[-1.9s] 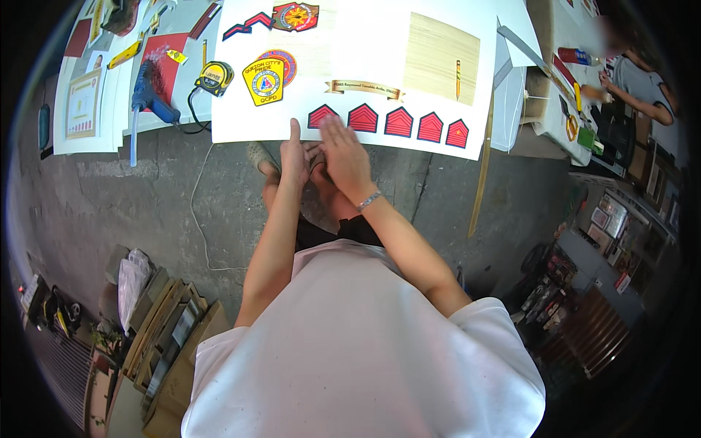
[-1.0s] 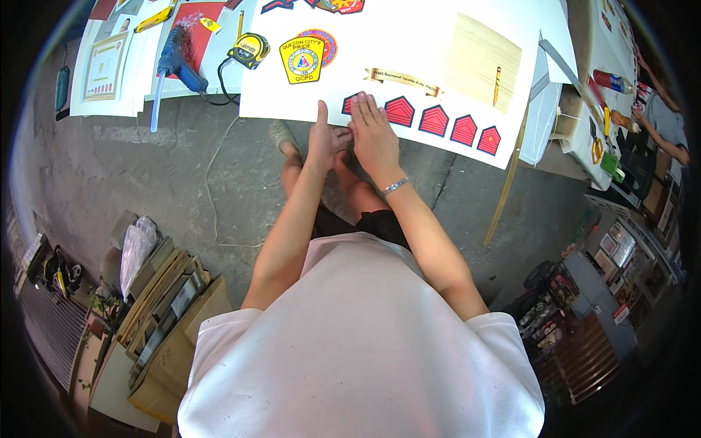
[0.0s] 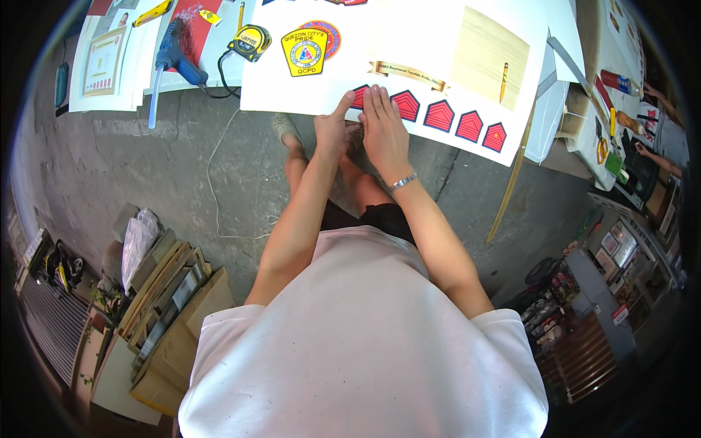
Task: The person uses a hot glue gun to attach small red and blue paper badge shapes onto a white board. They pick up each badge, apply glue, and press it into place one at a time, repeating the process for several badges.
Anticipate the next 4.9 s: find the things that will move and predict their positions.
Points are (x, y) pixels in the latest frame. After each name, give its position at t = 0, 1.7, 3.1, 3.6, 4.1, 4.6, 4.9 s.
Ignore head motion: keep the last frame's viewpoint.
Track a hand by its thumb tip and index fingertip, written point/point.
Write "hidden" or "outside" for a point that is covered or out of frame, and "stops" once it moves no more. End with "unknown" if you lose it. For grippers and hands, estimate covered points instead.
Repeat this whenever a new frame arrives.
left hand: (349, 92)/(347, 95) (348, 96)/(344, 98) (346, 95)/(341, 93) (342, 133)/(333, 110) (355, 129)/(370, 94) (349, 154)/(362, 116) (225, 162)/(229, 164)
right hand: (362, 115)/(368, 90) (364, 132)/(368, 108) (361, 130)/(365, 107) (401, 205)/(400, 205) (364, 226)/(361, 227) (365, 208)/(369, 207) (385, 121)/(412, 103)

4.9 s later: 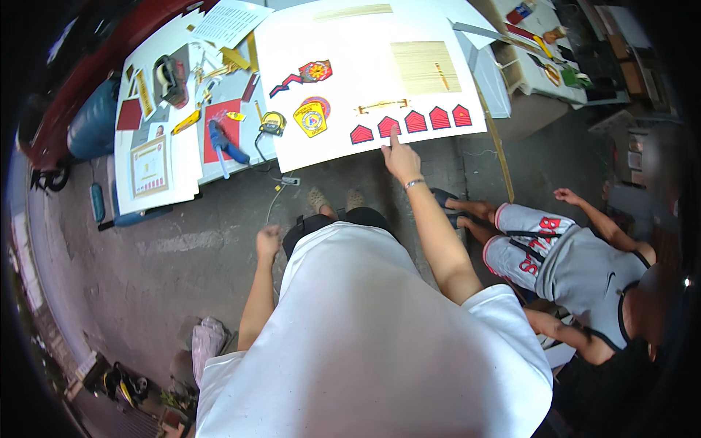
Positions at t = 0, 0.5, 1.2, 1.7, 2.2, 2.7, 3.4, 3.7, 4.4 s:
left hand: (278, 230)/(282, 232) (303, 294)/(308, 302) (262, 225)/(261, 228) (231, 239)/(233, 225) (213, 253)/(217, 264) (101, 189)/(107, 185) (43, 201)/(41, 199) (148, 188)/(150, 166) (163, 212)/(168, 200)
right hand: (384, 149)/(395, 128) (380, 146)/(390, 126) (266, 215)/(273, 206) (287, 217)/(294, 206) (384, 144)/(403, 132) (365, 145)/(372, 156) (320, 224)/(325, 232) (210, 186)/(214, 193) (153, 181)/(155, 181)

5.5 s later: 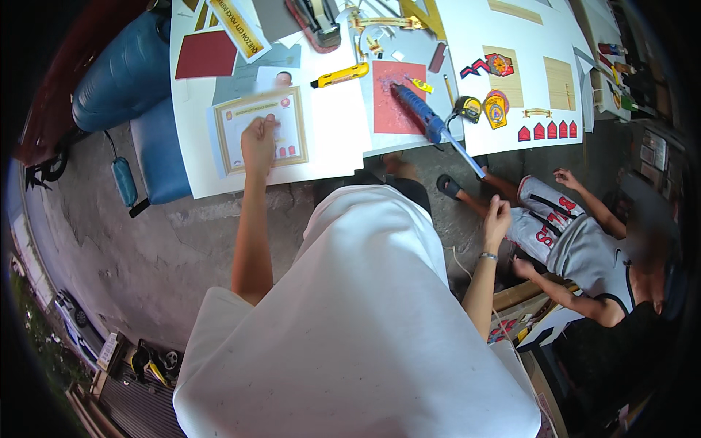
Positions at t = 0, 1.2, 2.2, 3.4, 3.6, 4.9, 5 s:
red and navy double-stripe chevron patch: (480, 64) (480, 64) (480, 64) (391, 109) (323, 161) (405, 105) (405, 105)
small yellow glue tube: (422, 85) (422, 85) (422, 85) (422, 85) (423, 92) (442, 105) (440, 103)
left hand: (272, 117)/(275, 132) (234, 118)/(289, 100) (290, 89)/(305, 112) (421, 112)/(418, 102) (347, 160)/(344, 160) (404, 124)/(399, 108) (405, 123)/(399, 106)
right hand: (494, 198)/(493, 206) (383, 172)/(349, 133) (501, 74)/(501, 64) (464, 94)/(466, 89) (430, 86)/(430, 83) (451, 110)/(444, 102) (450, 111)/(444, 99)

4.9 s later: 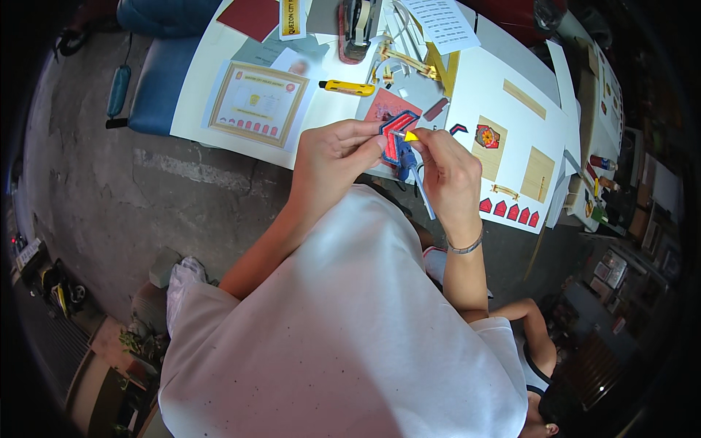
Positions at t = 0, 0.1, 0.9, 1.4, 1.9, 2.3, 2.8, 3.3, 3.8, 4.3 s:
red and navy double-stripe chevron patch: (390, 130) (389, 129) (393, 129) (390, 128) (389, 127) (385, 125) (346, 124) (333, 142) (333, 125) (336, 114)
blue hot glue gun: (406, 160) (406, 160) (406, 160) (406, 160) (406, 160) (406, 160) (406, 160) (406, 160) (407, 138) (414, 153)
small yellow glue tube: (412, 136) (411, 134) (414, 134) (411, 133) (412, 129) (410, 127) (466, 95) (409, 119) (415, 123) (415, 123)
left hand: (378, 138)/(380, 126) (379, 138)/(381, 124) (384, 141)/(382, 124) (383, 139)/(380, 124) (380, 137)/(383, 123) (378, 132)/(380, 122) (344, 132)/(346, 124) (335, 159)/(333, 149) (330, 144)/(331, 141) (328, 133)/(327, 130)
right hand: (419, 144)/(416, 135) (418, 144)/(417, 133) (423, 143)/(422, 136) (425, 149)/(420, 134) (425, 142)/(419, 131) (425, 151)/(418, 120) (464, 107)/(461, 94) (409, 121)/(411, 117) (397, 172)/(407, 154) (402, 177)/(406, 172)

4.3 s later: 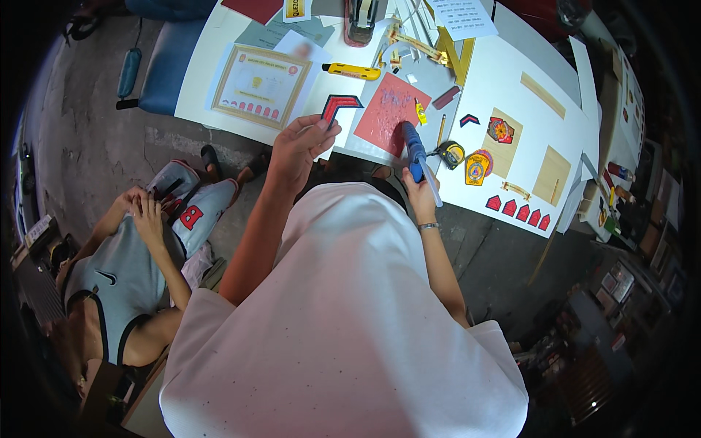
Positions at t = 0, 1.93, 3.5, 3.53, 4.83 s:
red and navy double-stripe chevron patch: (335, 102) (356, 117) (352, 114) (353, 114) (349, 106)
blue hot glue gun: (414, 148) (389, 188) (406, 172) (406, 171) (421, 160)
left hand: (321, 123)/(322, 120) (337, 133)/(336, 128) (332, 132)/(331, 127) (332, 131)/(331, 127) (326, 124)/(327, 121)
right hand: (405, 171)/(411, 165) (412, 194)/(411, 172) (417, 185)/(416, 171) stops

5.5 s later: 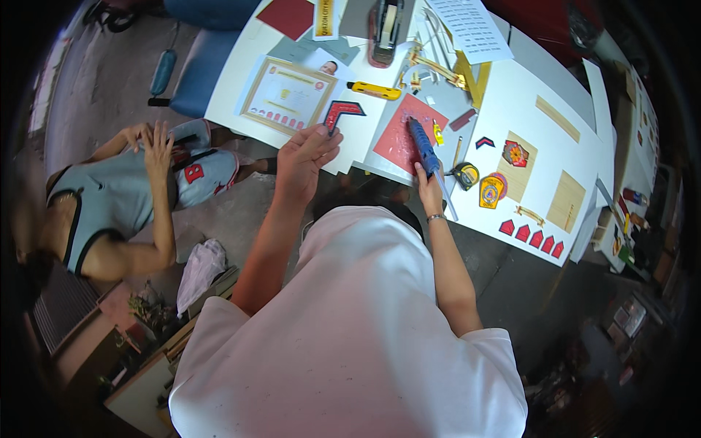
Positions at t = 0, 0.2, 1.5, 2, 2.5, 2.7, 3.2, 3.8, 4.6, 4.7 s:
red and navy double-stripe chevron patch: (338, 108) (350, 116) (421, 261) (507, 271) (505, 251) (493, 225) (491, 214) (486, 214) stops
left hand: (320, 130)/(324, 128) (332, 142)/(337, 136) (415, 273)/(414, 272) (486, 272)/(487, 265) (494, 257)/(491, 254) (483, 230)/(477, 228) (480, 218)/(475, 216) (477, 217)/(471, 215) stops
right hand: (417, 164)/(428, 160) (412, 165)/(425, 156) (423, 293)/(427, 290) (513, 288)/(513, 288) (512, 261)/(511, 261) (499, 236)/(497, 238) (498, 225)/(497, 226) (492, 225)/(490, 227) (490, 228)/(491, 228) (487, 234)/(493, 231)

